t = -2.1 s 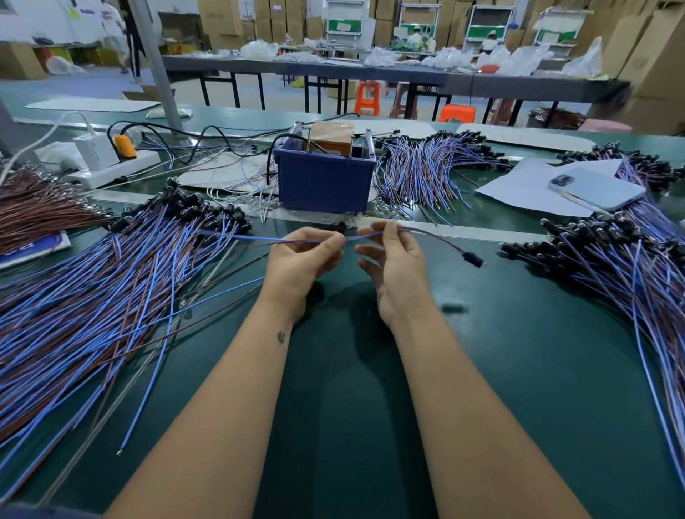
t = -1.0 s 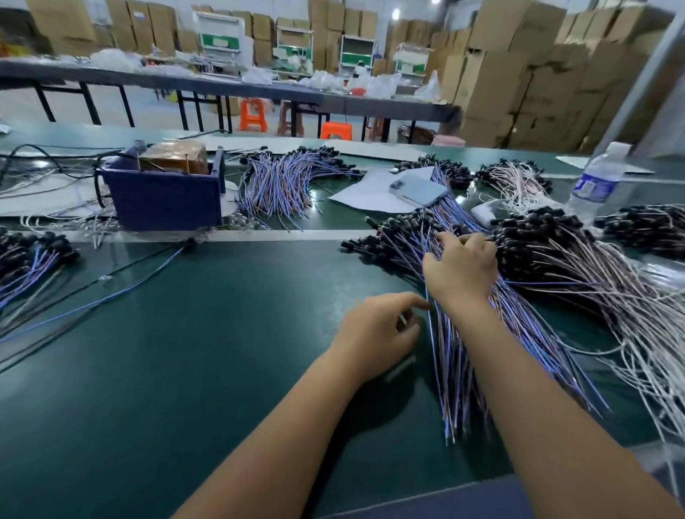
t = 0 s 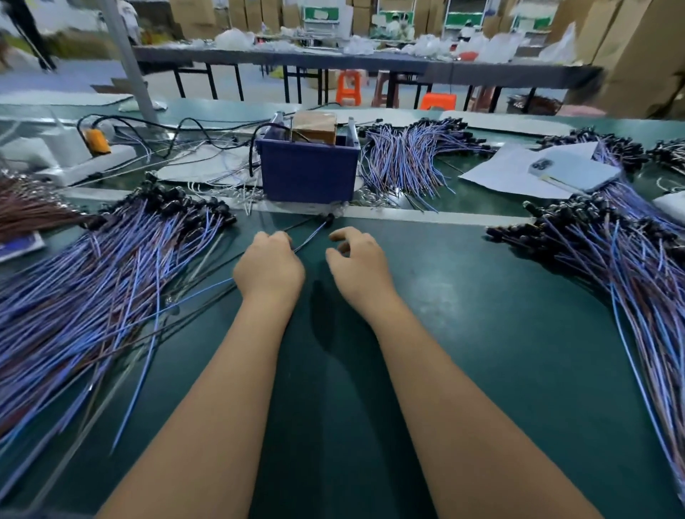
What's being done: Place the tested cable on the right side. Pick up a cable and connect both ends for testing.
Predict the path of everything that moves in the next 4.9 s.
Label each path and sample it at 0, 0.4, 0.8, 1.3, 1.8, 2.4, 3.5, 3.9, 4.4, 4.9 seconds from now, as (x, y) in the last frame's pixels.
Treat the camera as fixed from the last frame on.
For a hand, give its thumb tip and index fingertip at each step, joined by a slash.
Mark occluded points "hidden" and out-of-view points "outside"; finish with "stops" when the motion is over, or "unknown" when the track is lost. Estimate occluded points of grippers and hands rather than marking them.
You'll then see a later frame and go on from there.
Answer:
blue and brown cable with bulb socket: (233, 280) (260, 227) (361, 257) (353, 254) (363, 243) (354, 239) (351, 239) (349, 241) (333, 255) (314, 253)
left hand: (281, 249)/(282, 240) (289, 216)/(302, 213) (357, 239)/(368, 258) (344, 249)/(343, 247) (307, 225)/(314, 232) (306, 231)/(314, 221) (296, 227)/(304, 221) (300, 226)/(307, 221) (323, 230)/(337, 234) (302, 226)/(305, 231)
right hand: (329, 249)/(328, 237) (383, 222)/(365, 231) (359, 219)/(341, 223) (346, 237)/(348, 221) (358, 236)/(359, 225) (354, 238)/(350, 227) (350, 240)/(346, 229) (347, 236)/(345, 225) (333, 239)/(331, 223) (310, 258)/(308, 225)

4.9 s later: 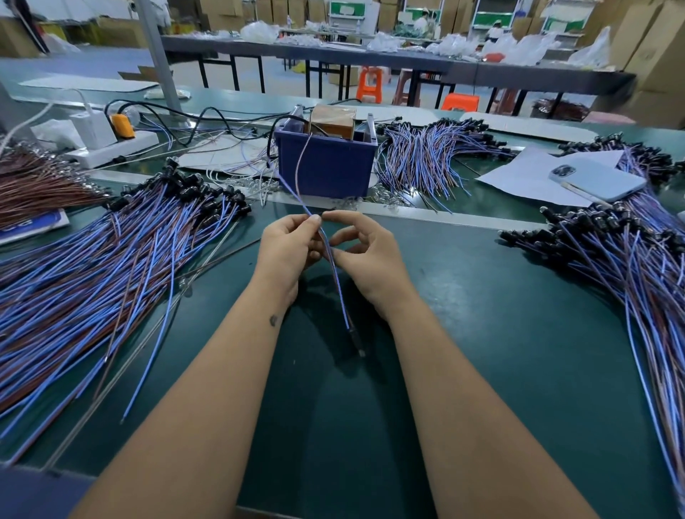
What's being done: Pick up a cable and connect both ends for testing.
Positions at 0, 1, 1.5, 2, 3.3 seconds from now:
blue and brown cable with bulb socket: (325, 244) (407, 298) (644, 322) (645, 344) hidden
left hand: (315, 218)/(318, 223) (419, 296)/(422, 298) (637, 364)/(680, 328) (571, 343)/(588, 337) (224, 238)/(232, 228)
right hand: (321, 249)/(321, 217) (423, 225)/(406, 231) (621, 230)/(625, 260) (598, 263)/(599, 241) (339, 249)/(330, 247)

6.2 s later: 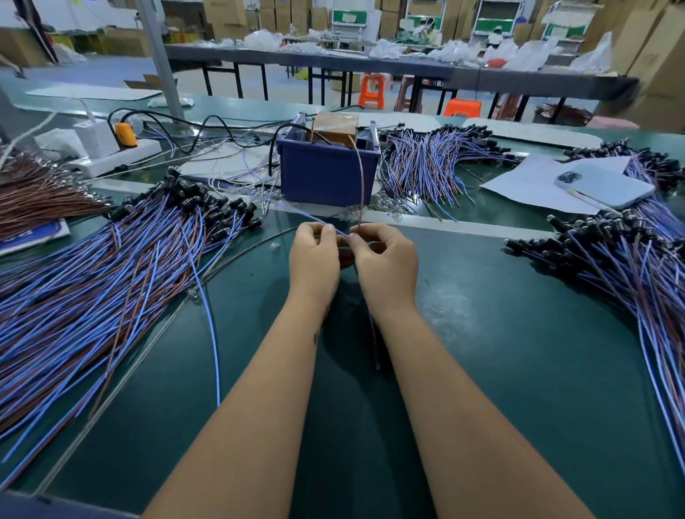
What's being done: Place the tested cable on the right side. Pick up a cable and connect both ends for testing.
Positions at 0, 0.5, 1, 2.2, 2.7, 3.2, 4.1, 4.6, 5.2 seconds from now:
blue and brown cable with bulb socket: (355, 251) (348, 257) (313, 262) (305, 252) (305, 253) (303, 254) (304, 255) (334, 249) (309, 255)
left hand: (324, 226)/(332, 231) (322, 224)/(328, 230) (301, 215)/(304, 214) (287, 225)/(293, 225) (288, 225)/(292, 225) (285, 226)/(290, 226) (283, 225)/(289, 223) (329, 220)/(344, 224) (306, 221)/(306, 223)

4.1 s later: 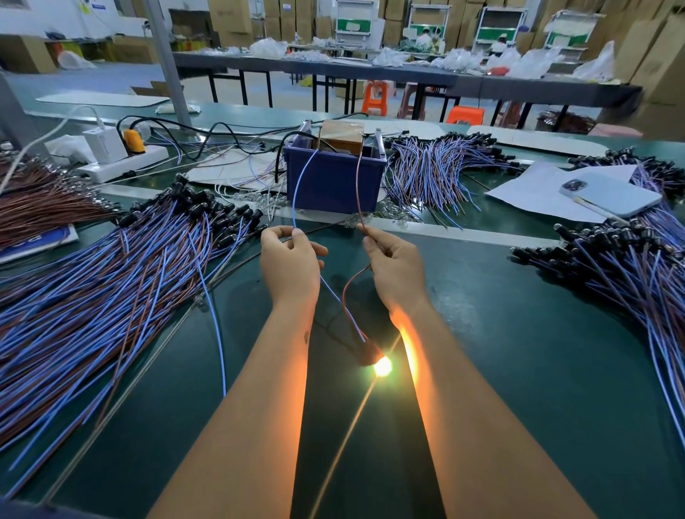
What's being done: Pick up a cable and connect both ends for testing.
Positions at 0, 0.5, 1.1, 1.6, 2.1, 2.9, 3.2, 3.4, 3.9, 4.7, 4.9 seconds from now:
blue and brown cable with bulb socket: (310, 262) (340, 257) (316, 263) (365, 252) (541, 339) hidden hidden hidden hidden hidden hidden
blue and brown cable with bulb socket: hidden hidden hidden hidden hidden hidden hidden hidden hidden (294, 225) (292, 240)
left hand: (290, 232)/(295, 231) (335, 227)/(351, 232) (312, 228)/(312, 231) (363, 258)/(359, 256) (515, 349)/(543, 354) (474, 309)/(487, 303) (311, 270)/(321, 267) (248, 270)/(241, 254) (225, 246)/(208, 251) (330, 255)/(333, 269) (302, 240)/(309, 261)
right hand: (367, 236)/(360, 223) (352, 236)/(345, 231) (311, 274)/(322, 232) (411, 228)/(391, 235) (525, 246)/(508, 270) (539, 265)/(547, 238) (363, 273)/(361, 257) (339, 268)/(334, 263) (343, 267)/(335, 268) (345, 277)/(326, 241) (350, 259)/(342, 257)

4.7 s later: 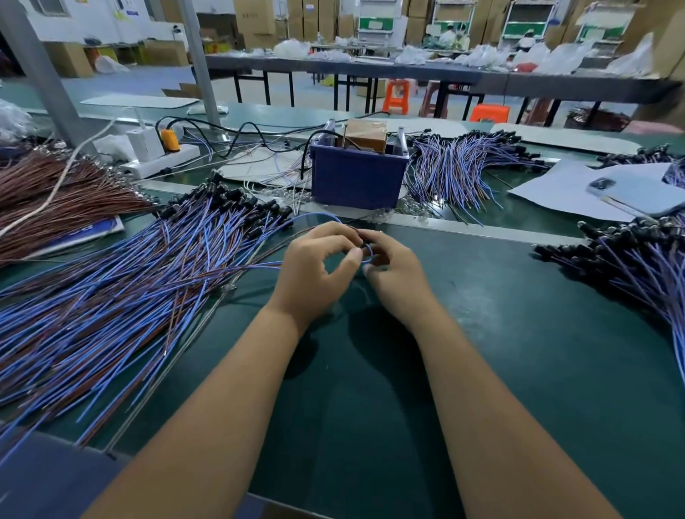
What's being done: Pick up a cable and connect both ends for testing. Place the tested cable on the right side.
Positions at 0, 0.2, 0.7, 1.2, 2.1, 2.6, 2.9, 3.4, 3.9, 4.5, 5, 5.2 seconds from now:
blue and brown cable with bulb socket: (321, 217) (318, 232) (421, 227) (327, 242) (369, 254) (339, 257) (335, 251) (342, 246) stops
left hand: (355, 246)/(357, 259) (329, 231)/(334, 252) (370, 244)/(375, 247) (328, 214)/(353, 229) (367, 247)/(369, 233) (334, 236)/(333, 215) (328, 238)/(338, 221) (337, 243)/(346, 224) stops
right hand: (368, 268)/(350, 234) (373, 252)/(365, 250) (415, 233)/(405, 236) (379, 232)/(370, 260) (387, 249)/(382, 235) (404, 233)/(396, 230) (414, 230)/(408, 225) (419, 231)/(414, 221) stops

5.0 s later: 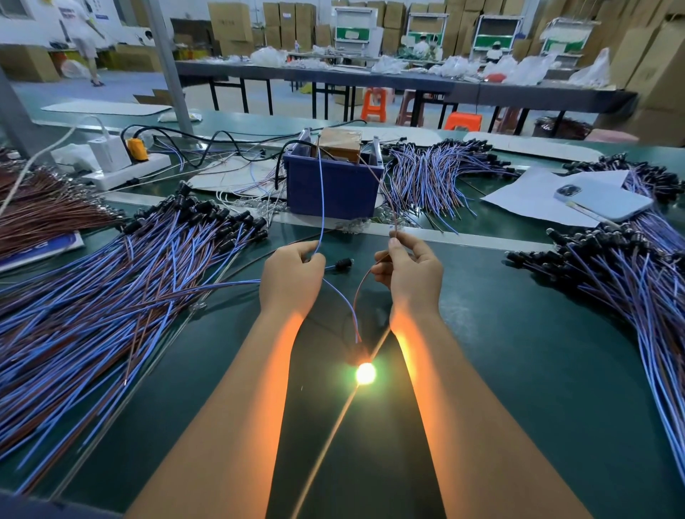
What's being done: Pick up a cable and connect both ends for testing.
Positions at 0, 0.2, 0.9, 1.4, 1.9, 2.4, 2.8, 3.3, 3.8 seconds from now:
blue and brown cable with bulb socket: (317, 258) (317, 259) (343, 263) (337, 271) (326, 238) (405, 293) (618, 322) hidden hidden
left hand: (312, 255)/(322, 235) (313, 255)/(321, 235) (340, 246)/(349, 239) (332, 238)/(340, 253) (314, 229)/(310, 235) (417, 295)/(422, 290) (616, 355)/(650, 346) (520, 338)/(558, 343) (318, 257)/(322, 276)
right hand: (393, 243)/(388, 232) (394, 242)/(388, 232) (358, 243)/(351, 233) (343, 253)/(335, 246) (337, 244)/(328, 229) (427, 247)/(408, 253) (618, 237)/(589, 254) (591, 274)/(591, 258) (334, 280)/(325, 249)

